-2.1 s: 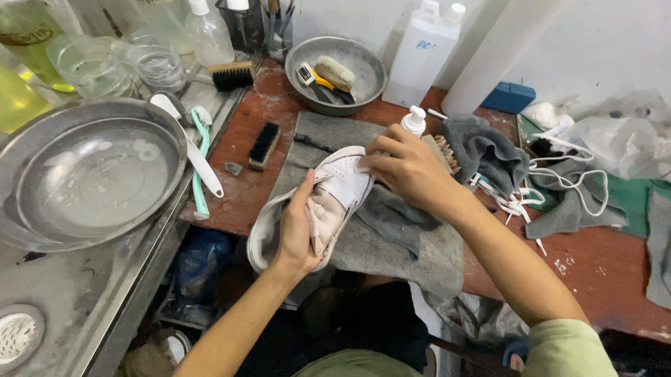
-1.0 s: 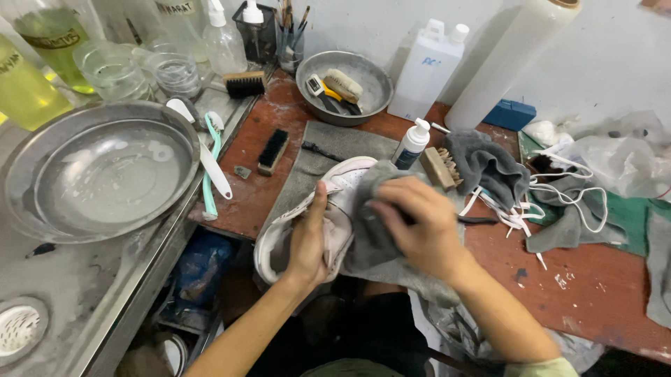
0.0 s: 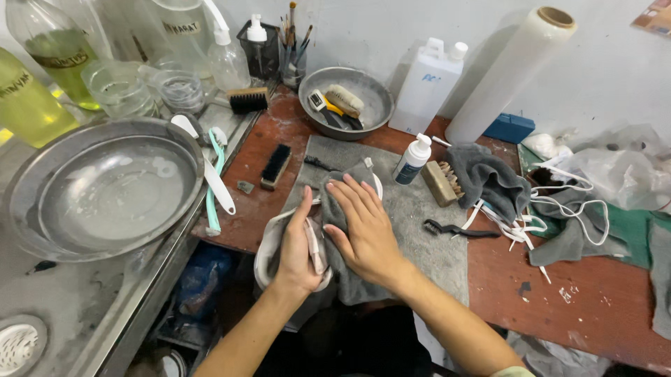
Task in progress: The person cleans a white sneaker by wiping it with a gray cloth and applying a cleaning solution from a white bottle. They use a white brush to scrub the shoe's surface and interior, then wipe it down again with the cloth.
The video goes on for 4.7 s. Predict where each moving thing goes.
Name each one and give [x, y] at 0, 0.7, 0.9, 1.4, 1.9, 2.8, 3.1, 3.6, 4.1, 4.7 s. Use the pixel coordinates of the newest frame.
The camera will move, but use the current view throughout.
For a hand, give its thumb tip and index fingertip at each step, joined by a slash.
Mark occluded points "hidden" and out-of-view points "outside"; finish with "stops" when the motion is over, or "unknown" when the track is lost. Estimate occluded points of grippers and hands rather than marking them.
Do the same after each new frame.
white and pink sneaker: [306, 232] [298, 243] [301, 231] [311, 229] [310, 239] [325, 236] [327, 250] [312, 261] [317, 247] [352, 238]
gray cloth: [349, 230] [348, 240] [338, 224] [353, 242] [352, 223] [385, 231] [424, 222] [409, 254] [407, 258] [409, 253]
left hand: [307, 186]/[339, 190] [318, 192]/[338, 200] [313, 193]/[340, 204] [314, 194]/[334, 221] [328, 201]/[352, 200] [325, 222]/[337, 215] [365, 264]/[373, 241] [354, 298]/[351, 258] [324, 282]/[328, 260] [308, 216]/[366, 206]
right hand: [327, 231]/[328, 192] [340, 204]/[341, 196] [342, 250]/[333, 229] [355, 244]/[357, 243] [352, 215]/[343, 197] [378, 242]/[377, 234] [415, 227]/[415, 213] [415, 232]/[410, 220] [407, 244]/[407, 225] [415, 236]/[415, 210]

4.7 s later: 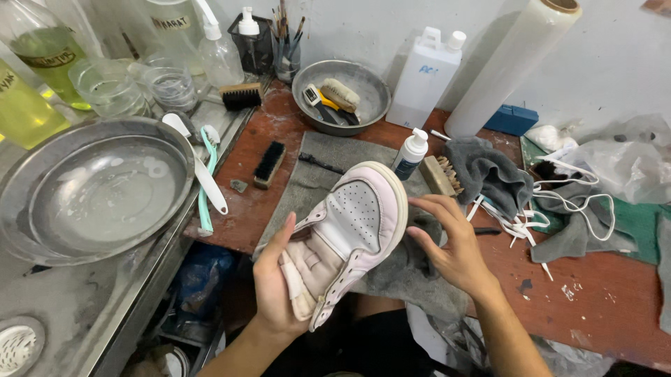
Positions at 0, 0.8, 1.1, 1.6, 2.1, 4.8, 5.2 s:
white and pink sneaker: [341, 239] [348, 199] [349, 164] [355, 161] [353, 162] [180, 353] [237, 261]
small white pump bottle: [410, 154] [410, 154] [413, 148] [391, 204] [384, 191] [382, 162] [382, 162]
long-handled white brush: [197, 165] [197, 165] [197, 165] [197, 165] [197, 165] outside [211, 63]
left hand: [294, 217]/[355, 205] [329, 225]/[341, 214] [327, 191]/[337, 182] [315, 180]/[345, 167] [311, 187]/[343, 169] outside/[183, 327] [166, 254]/[255, 232]
right hand: [410, 234]/[411, 207] [403, 183]/[434, 146] [399, 152]/[425, 127] [384, 222]/[359, 180] [380, 209]/[356, 163] outside [253, 82]/[240, 49]

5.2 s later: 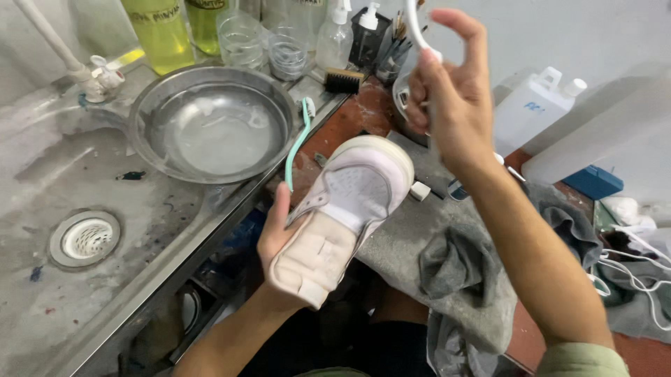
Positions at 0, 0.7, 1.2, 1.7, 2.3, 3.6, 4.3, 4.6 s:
white and pink sneaker: [339, 218] [420, 150] [422, 151] [438, 160] [451, 167] [462, 178] [459, 170] [458, 175]
long-handled white brush: [416, 31] [535, 199] [529, 243] [554, 190] [556, 161] [558, 145] [506, 192] [520, 169]
left hand: [281, 192]/[361, 198] [372, 130]/[425, 118] [377, 130]/[434, 121] [386, 135]/[459, 133] [407, 143]/[474, 143] [412, 148]/[493, 169] [405, 145]/[446, 145] [412, 159]/[469, 165]
right hand: [427, 60]/[432, 26] [522, 217]/[534, 199] [509, 252]/[457, 231] [539, 200]/[568, 144] [462, 234]/[451, 209] [450, 226]/[450, 209] [446, 260]/[435, 240] [446, 234]/[437, 215]

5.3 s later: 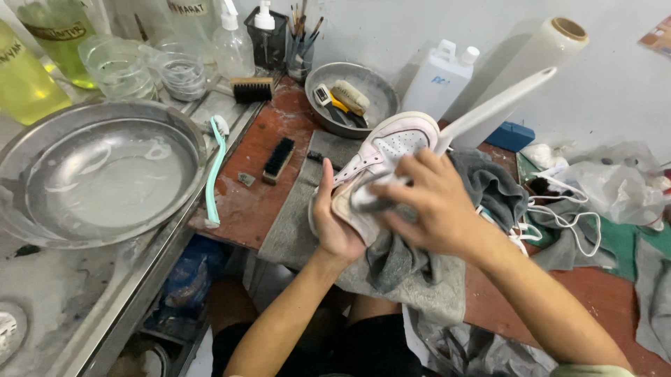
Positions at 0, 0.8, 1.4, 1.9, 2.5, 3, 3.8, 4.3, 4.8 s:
white and pink sneaker: [375, 171] [375, 168] [369, 167] [371, 173] [370, 168] [368, 174] [364, 167] stops
long-handled white brush: [442, 141] [448, 146] [410, 152] [412, 142] [411, 169] [418, 161] [427, 158] [448, 125] [444, 115]
left hand: [319, 156]/[387, 156] [304, 155]/[380, 150] [306, 164]/[386, 161] [323, 167]/[386, 170] [308, 160]/[386, 155] [303, 156]/[386, 163] [305, 156]/[382, 152] [312, 158]/[376, 156] [294, 167]/[370, 161]
right hand: [378, 222]/[370, 200] [384, 228]/[374, 207] [362, 228]/[360, 214] [358, 223]/[354, 208] [369, 254]/[357, 237] [373, 235]/[369, 220] [372, 237]/[361, 215] [375, 203]/[374, 186] [371, 200]/[373, 184]

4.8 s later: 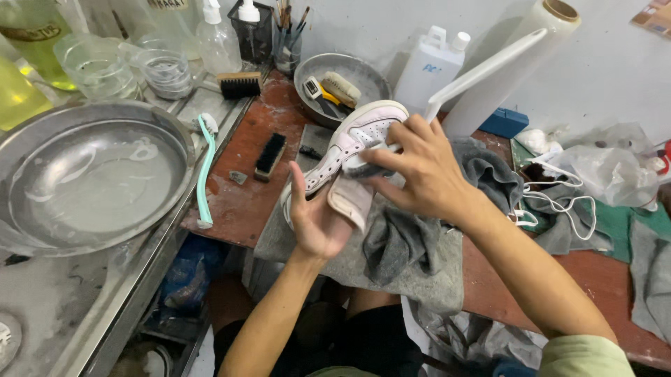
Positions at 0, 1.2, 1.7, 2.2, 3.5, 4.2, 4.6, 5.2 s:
long-handled white brush: [434, 105] [394, 161] [410, 125] [416, 109] [395, 143] [415, 112] [428, 121] [423, 111]
left hand: [284, 165]/[361, 155] [276, 165]/[347, 144] [286, 163]/[359, 153] [285, 164]/[357, 156] [275, 167]/[356, 155] [276, 170]/[356, 161] [276, 169]/[347, 149] [281, 169]/[358, 160]
right hand: [364, 194]/[365, 178] [355, 233]/[353, 220] [350, 213]/[351, 197] [355, 205]/[352, 189] [355, 220]/[350, 207] [351, 211]/[349, 197] [368, 209]/[360, 195] [356, 217]/[352, 201]

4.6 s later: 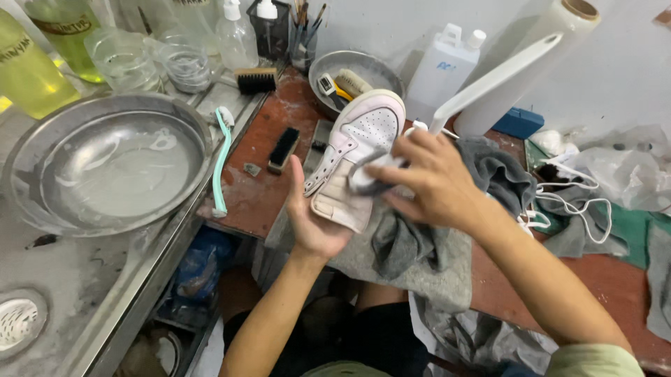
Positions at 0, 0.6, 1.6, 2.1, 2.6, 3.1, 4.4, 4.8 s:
white and pink sneaker: [354, 159] [355, 162] [359, 167] [359, 166] [359, 169] [356, 167] [349, 133] [340, 144]
long-handled white brush: [439, 117] [434, 108] [432, 144] [431, 133] [391, 159] [426, 125] [326, 129] [179, 145]
left hand: [289, 161]/[358, 143] [294, 161]/[369, 154] [295, 158]/[358, 140] [295, 154]/[365, 144] [291, 163]/[378, 160] [281, 158]/[367, 143] [278, 162]/[334, 153] [277, 141]/[318, 136]
right hand: [377, 203]/[370, 189] [365, 210]/[362, 194] [374, 222]/[366, 203] [369, 219]/[363, 201] [348, 234]/[347, 217] [362, 212]/[358, 194] [277, 228]/[270, 211] [136, 236]/[138, 194]

